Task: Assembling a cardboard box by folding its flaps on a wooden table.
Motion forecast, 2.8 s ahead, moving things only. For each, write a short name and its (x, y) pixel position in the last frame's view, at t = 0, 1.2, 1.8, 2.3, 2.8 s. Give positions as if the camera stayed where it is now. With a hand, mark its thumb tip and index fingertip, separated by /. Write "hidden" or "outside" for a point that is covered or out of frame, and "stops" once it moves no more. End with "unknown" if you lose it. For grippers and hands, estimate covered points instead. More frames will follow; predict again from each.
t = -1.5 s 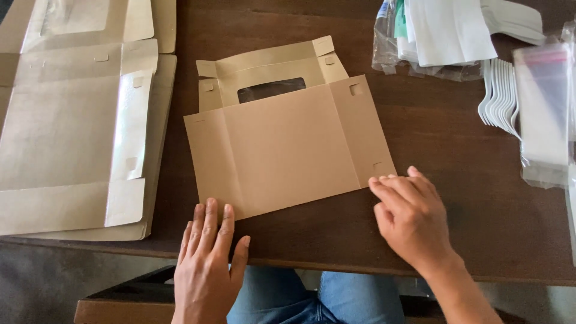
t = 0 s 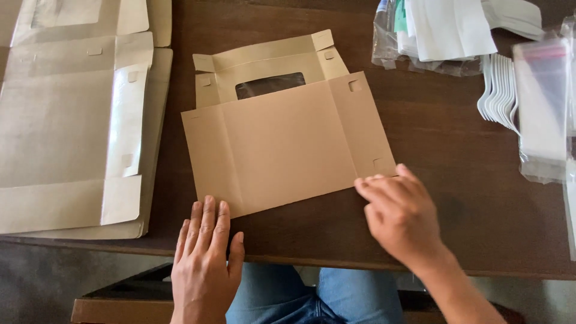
brown cardboard box blank with window: (284, 131) (298, 133) (317, 160) (345, 204) (361, 207)
left hand: (239, 234)/(224, 204) (270, 125)/(261, 89) (273, 138)/(256, 134) (383, 263)/(395, 265) (372, 257)/(382, 197)
right hand: (372, 197)/(357, 185) (395, 191)/(387, 177) (398, 196)/(390, 185) (389, 265)/(383, 249) (506, 313)/(523, 298)

